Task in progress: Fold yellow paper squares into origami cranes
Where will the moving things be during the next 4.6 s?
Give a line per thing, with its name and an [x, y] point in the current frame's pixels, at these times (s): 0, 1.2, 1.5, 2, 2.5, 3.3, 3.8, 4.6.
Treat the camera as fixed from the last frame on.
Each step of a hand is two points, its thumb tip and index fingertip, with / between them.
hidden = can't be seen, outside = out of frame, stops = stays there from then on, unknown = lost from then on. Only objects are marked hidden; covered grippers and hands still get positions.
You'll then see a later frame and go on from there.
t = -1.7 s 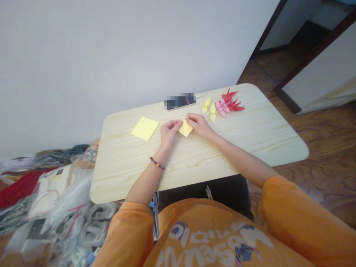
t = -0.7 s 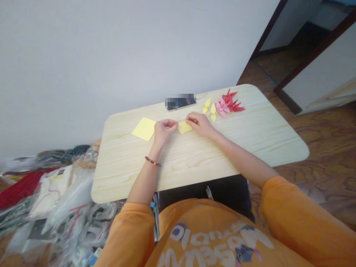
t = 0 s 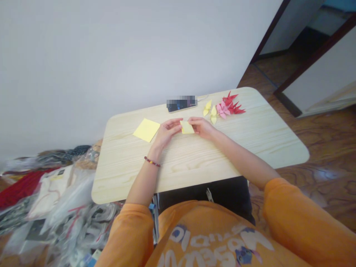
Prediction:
creased yellow origami paper: [187, 128] [182, 122] [185, 121] [181, 121] [180, 125] [182, 120] [185, 115] [180, 121]
left hand: [183, 126]/[182, 120] [179, 122]/[177, 121] [187, 128]/[181, 122] [178, 122]/[173, 118] [180, 126]/[178, 122] [188, 128]/[170, 109] [178, 122]/[156, 110] [184, 128]/[179, 117]
right hand: [187, 124]/[190, 124] [186, 122]/[187, 124] [185, 122]/[189, 124] [185, 120]/[192, 122] [190, 122]/[186, 124] [186, 121]/[194, 112] [189, 116]/[195, 111] [187, 125]/[183, 110]

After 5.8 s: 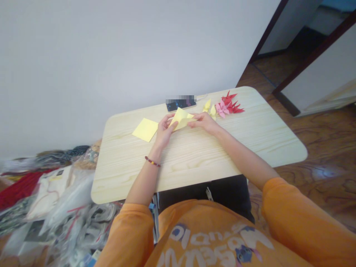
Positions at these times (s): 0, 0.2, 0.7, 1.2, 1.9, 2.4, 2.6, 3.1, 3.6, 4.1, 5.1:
creased yellow origami paper: [181, 119] [184, 119] [184, 125] [183, 126] [183, 126] [183, 123] stops
left hand: [179, 122]/[176, 115] [182, 124]/[180, 117] [186, 126]/[181, 119] [181, 122]/[180, 118] [181, 121]/[177, 118] [178, 120]/[174, 115] stops
right hand: [187, 126]/[187, 124] [187, 120]/[190, 118] [184, 126]/[190, 121] [184, 124]/[190, 122] [184, 124]/[191, 122] [185, 124]/[188, 111] [183, 127]/[186, 119] [184, 122]/[186, 119] [185, 122]/[184, 120] [185, 122]/[184, 120] [185, 120]/[188, 122]

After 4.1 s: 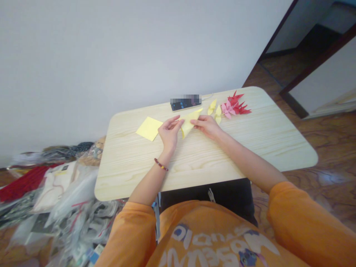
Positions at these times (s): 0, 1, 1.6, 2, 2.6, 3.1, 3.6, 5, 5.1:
creased yellow origami paper: [188, 123] [187, 122] [189, 124] [189, 123] [184, 120] [182, 117] [178, 116] [182, 113] [181, 113]
left hand: [184, 120]/[179, 116] [182, 119]/[177, 115] [186, 122]/[179, 117] [184, 121]/[178, 116] [179, 118]/[171, 116] [176, 116]/[169, 115] [171, 117]/[164, 116] [178, 118]/[174, 116] [179, 117]/[173, 116]
right hand: [190, 122]/[189, 120] [190, 120]/[192, 122] [197, 112]/[202, 116] [201, 103]/[201, 114] [189, 115]/[189, 126] [183, 119]/[187, 130] [180, 123]/[183, 133] [189, 117]/[191, 113] [185, 122]/[187, 114]

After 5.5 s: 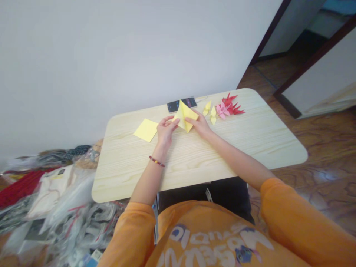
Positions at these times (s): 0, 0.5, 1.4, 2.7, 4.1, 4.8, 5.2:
creased yellow origami paper: [185, 116] [181, 122] [181, 120] [183, 124] [181, 122] [181, 122] [184, 123]
left hand: [180, 119]/[173, 117] [178, 122]/[173, 116] [180, 128]/[178, 119] [183, 122]/[176, 119] [177, 119]/[171, 116] [176, 118]/[170, 117] [180, 120]/[173, 118]
right hand: [185, 118]/[186, 112] [184, 122]/[188, 102] [185, 121]/[187, 118] [183, 128]/[183, 120] [183, 125]/[185, 118] [184, 118]/[186, 120] [188, 115]/[190, 117]

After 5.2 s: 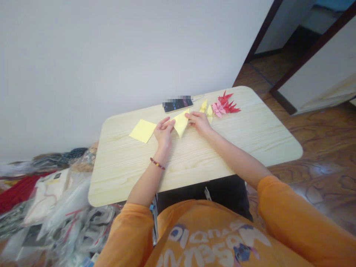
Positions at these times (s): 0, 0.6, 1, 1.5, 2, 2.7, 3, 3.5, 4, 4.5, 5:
creased yellow origami paper: [181, 122] [182, 122] [183, 123] [177, 121] [175, 119] [167, 114] [168, 113] [175, 114] [175, 118] [179, 123] [176, 119]
left hand: [176, 120]/[169, 118] [177, 121]/[171, 119] [178, 121]/[171, 119] [171, 120]/[165, 119] [168, 119]/[162, 119] [160, 119]/[154, 120] [162, 120]/[156, 119] [169, 118]/[164, 117] [176, 118]/[170, 118] [175, 124]/[167, 114] [173, 124]/[165, 113]
right hand: [184, 114]/[187, 117] [192, 108]/[189, 112] [191, 106]/[188, 113] [179, 116]/[184, 125] [175, 120]/[180, 131] [174, 126]/[177, 132] [179, 119]/[183, 129] [184, 116]/[180, 113] [176, 125]/[177, 116] [182, 120]/[182, 112] [186, 121]/[180, 123]

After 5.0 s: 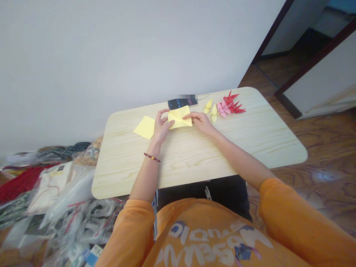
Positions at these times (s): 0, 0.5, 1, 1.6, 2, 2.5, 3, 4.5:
creased yellow origami paper: [180, 117] [184, 109] [183, 113] [182, 116] [183, 115] [183, 113] [184, 118] [182, 116]
left hand: [177, 121]/[169, 110] [178, 121]/[176, 113] [180, 120]/[178, 118] [179, 122]/[180, 118] [174, 119]/[179, 118] [175, 119]/[178, 117] [177, 119]/[180, 118] [183, 120]/[176, 108]
right hand: [190, 119]/[184, 121] [187, 118]/[187, 114] [187, 117]/[186, 117] [187, 119]/[187, 120] [188, 119]/[187, 118] [188, 117]/[188, 116] [187, 119]/[186, 120] [185, 119]/[188, 112]

